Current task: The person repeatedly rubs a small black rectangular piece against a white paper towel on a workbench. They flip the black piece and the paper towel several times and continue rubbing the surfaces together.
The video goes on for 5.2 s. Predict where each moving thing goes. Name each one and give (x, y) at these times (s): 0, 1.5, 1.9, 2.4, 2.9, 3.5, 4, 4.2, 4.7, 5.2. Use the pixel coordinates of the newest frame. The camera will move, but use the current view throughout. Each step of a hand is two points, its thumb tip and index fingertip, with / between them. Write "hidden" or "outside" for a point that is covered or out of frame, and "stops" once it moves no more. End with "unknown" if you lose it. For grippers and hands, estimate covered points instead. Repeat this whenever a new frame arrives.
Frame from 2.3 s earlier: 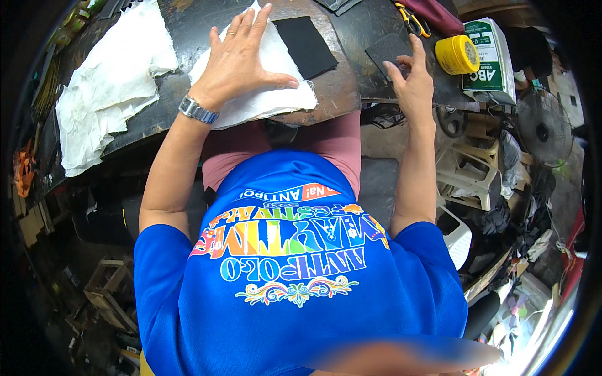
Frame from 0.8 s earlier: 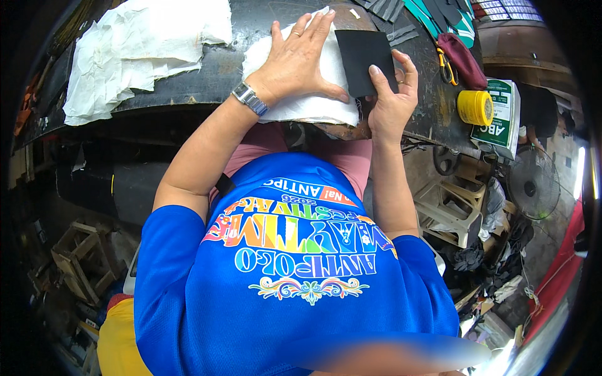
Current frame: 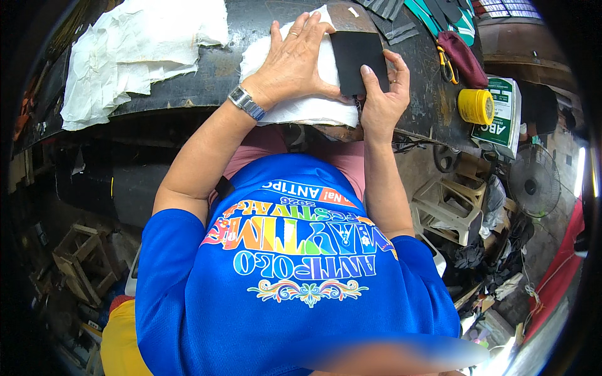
left hand: (338, 96)/(332, 26) (338, 96)/(335, 36) (338, 96)/(335, 35) (341, 91)/(334, 35) (336, 62)/(331, 38) (328, 43)/(329, 15) (342, 147)/(353, 95) (345, 148)/(365, 95) (185, 50)/(193, 25) (161, 47)/(144, 25)
right hand: (363, 68)/(384, 51) (359, 72)/(375, 44) (357, 76)/(368, 45) (356, 75)/(368, 42) (325, 116)/(336, 70) (407, 80)/(421, 47) (308, 37)/(326, 0) (332, 7)/outside (246, 33)/outside (202, 31)/outside

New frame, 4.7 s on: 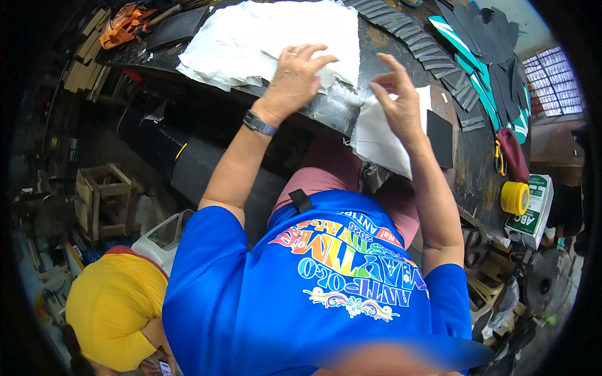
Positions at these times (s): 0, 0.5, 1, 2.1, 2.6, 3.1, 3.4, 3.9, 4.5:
white cloth sheet: (325, 45) (319, 49) (324, 49) (395, 172) (396, 160) (393, 134) (395, 128) (395, 129) (402, 136)
left hand: (319, 74)/(334, 58) (300, 60)/(294, 34) (303, 76)/(292, 32) (383, 175)/(393, 148) (378, 120)/(392, 102) (412, 92)/(417, 79) (414, 89)/(415, 74) (418, 96)/(416, 73) (422, 116)/(410, 93)
right hand: (371, 85)/(379, 54) (335, 66)/(352, 41) (362, 34)/(374, 13) (430, 200)/(435, 179) (429, 202)/(436, 177) (422, 181)/(428, 163) (425, 177)/(430, 162) (423, 174)/(426, 163) (435, 170)/(443, 153)

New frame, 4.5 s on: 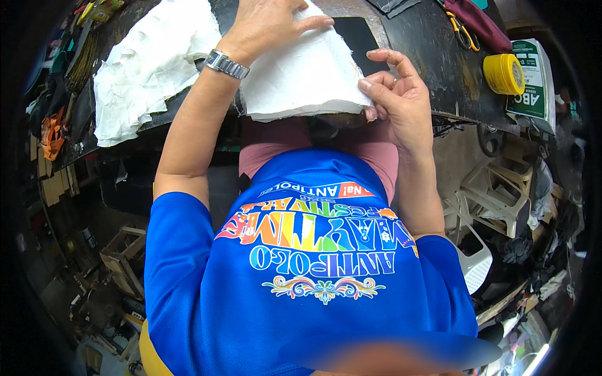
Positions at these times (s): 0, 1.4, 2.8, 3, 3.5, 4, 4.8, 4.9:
left hand: (322, 29)/(297, 14) (333, 72)/(303, 5) (330, 45)/(301, 2) (330, 45)/(301, 4) (330, 59)/(302, 2) (330, 74)/(298, 3) (324, 12)/(303, 1) (322, 7)/(302, 1)
right hand: (363, 85)/(368, 58) (334, 75)/(334, 30) (367, 97)/(389, 62) (361, 96)/(375, 62) (355, 99)/(362, 63) (363, 104)/(363, 65) (359, 125)/(374, 83) (363, 133)/(380, 95)

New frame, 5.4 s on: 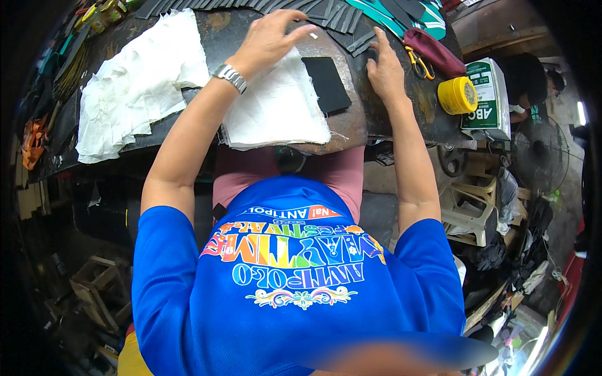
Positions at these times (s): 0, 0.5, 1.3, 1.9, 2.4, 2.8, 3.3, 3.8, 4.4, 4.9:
black rectangular piece: hidden (377, 86) (408, 100) (360, 157) (348, 106) (328, 80) (332, 81) (359, 95) (356, 114) (363, 99)
small stack of dark gray pieces: (359, 42) (370, 80) (377, 66) (361, 57) stops
left hand: (311, 32)/(302, 20) (331, 53)/(324, 32) (373, 60)/(375, 46) (338, 153)/(345, 139) (295, 95)/(295, 77) (287, 89)/(289, 70) (298, 93)/(293, 55) (296, 104)/(295, 61) (228, 111)/(240, 132) (112, 108)/(93, 102)
right hand: (370, 59)/(375, 29) (381, 108)/(388, 79) (416, 121)/(440, 109) (438, 125)/(450, 102) (356, 94)/(370, 53) (333, 69)/(340, 39) (337, 69)/(343, 41) (371, 87)/(386, 55) (366, 103)/(382, 67) (372, 87)/(383, 59)

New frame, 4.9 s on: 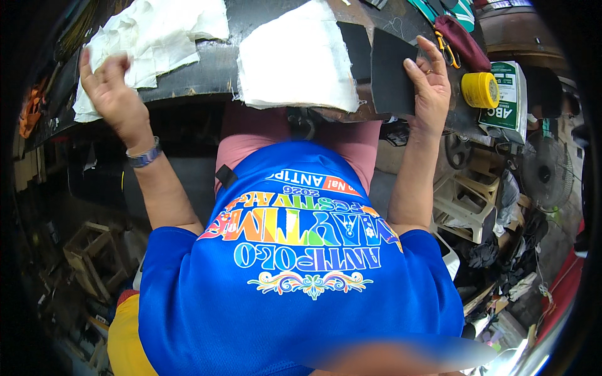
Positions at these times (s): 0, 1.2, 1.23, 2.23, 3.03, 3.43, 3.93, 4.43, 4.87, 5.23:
black rectangular piece: (393, 72) (354, 51) (354, 51) (355, 51) (355, 51) (366, 40) (440, 2) (356, 46) stops
left hand: (115, 59)/(95, 53) (330, 61)/(331, 27) (330, 61)/(331, 27) (324, 66)/(333, 28) (325, 67)/(335, 18) (325, 70)/(327, 29) (326, 69)/(329, 34) (313, 45)/(322, 30) (321, 52)/(333, 27) (321, 54)/(333, 28)
right hand: (405, 62)/(418, 37) (364, 42)/(371, 20) (364, 42)/(371, 20) (369, 64)/(392, 26) (368, 55)/(388, 25) (384, 35)/(401, 11) (444, 18)/(461, 9) (371, 49)/(389, 24) (369, 49)/(383, 24) (368, 49)/(381, 25)

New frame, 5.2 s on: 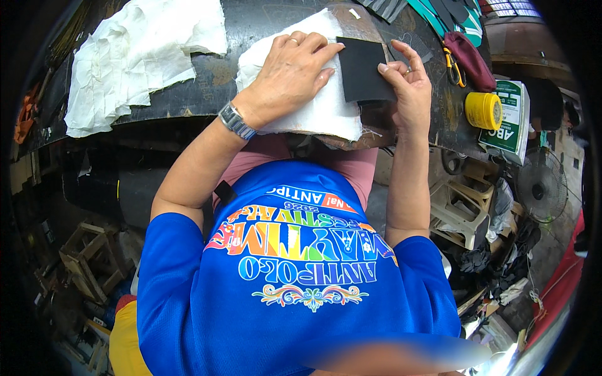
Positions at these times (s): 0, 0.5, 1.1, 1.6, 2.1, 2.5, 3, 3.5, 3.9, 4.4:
left hand: (326, 72)/(341, 44) (329, 75)/(341, 44) (328, 80)/(338, 43) (343, 86)/(341, 42) (349, 131)/(358, 87) (343, 147)/(353, 103) (346, 143)/(359, 91) (292, 80)/(272, 13) (149, 54)/(142, 39) (106, 88)/(100, 85)
right hand: (377, 69)/(392, 42) (373, 81)/(391, 42) (371, 80)/(387, 40) (367, 83)/(381, 38) (369, 77)/(408, 34) (344, 69)/(384, 23) (356, 11)/outside (276, 128)/(293, 51) (234, 48)/(233, 11) (193, 90)/(175, 64)

